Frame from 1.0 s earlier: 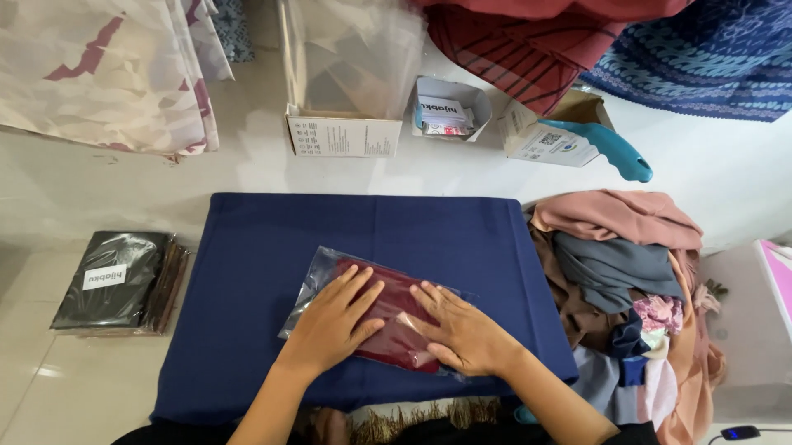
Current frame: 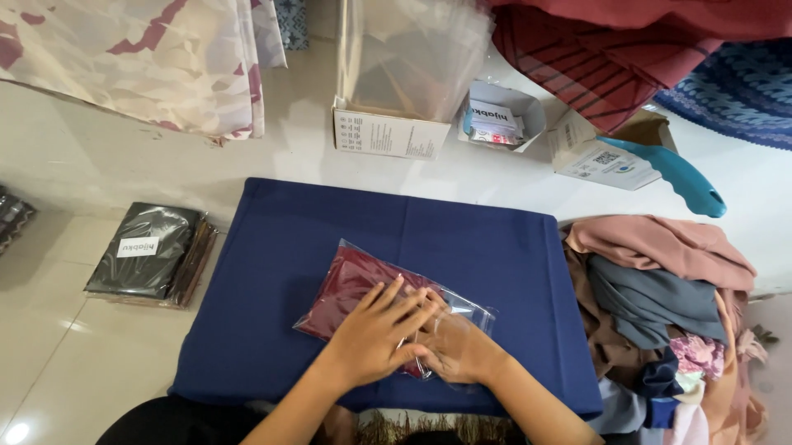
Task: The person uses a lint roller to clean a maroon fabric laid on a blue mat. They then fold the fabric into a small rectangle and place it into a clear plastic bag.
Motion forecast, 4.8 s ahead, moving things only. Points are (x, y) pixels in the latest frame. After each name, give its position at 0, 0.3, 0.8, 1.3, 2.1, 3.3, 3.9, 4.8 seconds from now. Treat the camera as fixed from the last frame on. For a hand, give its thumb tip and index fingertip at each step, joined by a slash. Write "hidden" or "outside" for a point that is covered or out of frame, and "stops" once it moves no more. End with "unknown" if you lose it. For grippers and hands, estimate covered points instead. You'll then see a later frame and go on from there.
folded maroon fabric: (369, 305) (386, 314) (390, 311) (387, 320) (395, 316) (401, 316) (485, 389) (346, 344)
clear plastic bag: (394, 309) (404, 318) (410, 315) (410, 321) (411, 317) (425, 314) (490, 355) (379, 328)
left hand: (425, 348)/(433, 298) (378, 297)/(379, 262) (376, 301)/(373, 263) (379, 307)/(364, 269) (394, 323)/(373, 277) (455, 270)/(448, 261) (442, 249)/(427, 225) (421, 382)/(423, 386)
right hand: (413, 347)/(390, 315) (421, 349)/(401, 317) (422, 365)/(404, 327) (503, 324)/(500, 311) (401, 320)/(436, 279) (537, 344)/(543, 324) (559, 310)/(560, 307) (427, 234)/(426, 223)

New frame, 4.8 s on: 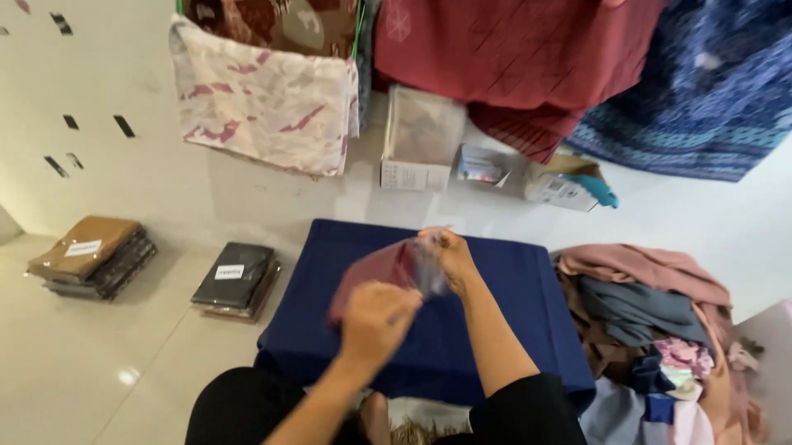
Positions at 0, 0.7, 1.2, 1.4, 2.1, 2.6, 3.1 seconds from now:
folded maroon fabric: (371, 274) (422, 310) (406, 311) stops
clear plastic bag: (390, 272) (437, 309) (430, 309) (435, 315) stops
left hand: (414, 301)/(414, 298) (418, 301)/(411, 286) (403, 315)/(392, 290) (404, 320)/(396, 293) (381, 293)/(372, 265) (323, 266)/(320, 249) (336, 273)/(338, 262)
right hand: (424, 241)/(423, 236) (468, 299)/(463, 290) (409, 314)/(424, 285) (409, 318)/(429, 293) (462, 201)/(461, 191) (478, 182)/(480, 182) (505, 234)/(504, 225)

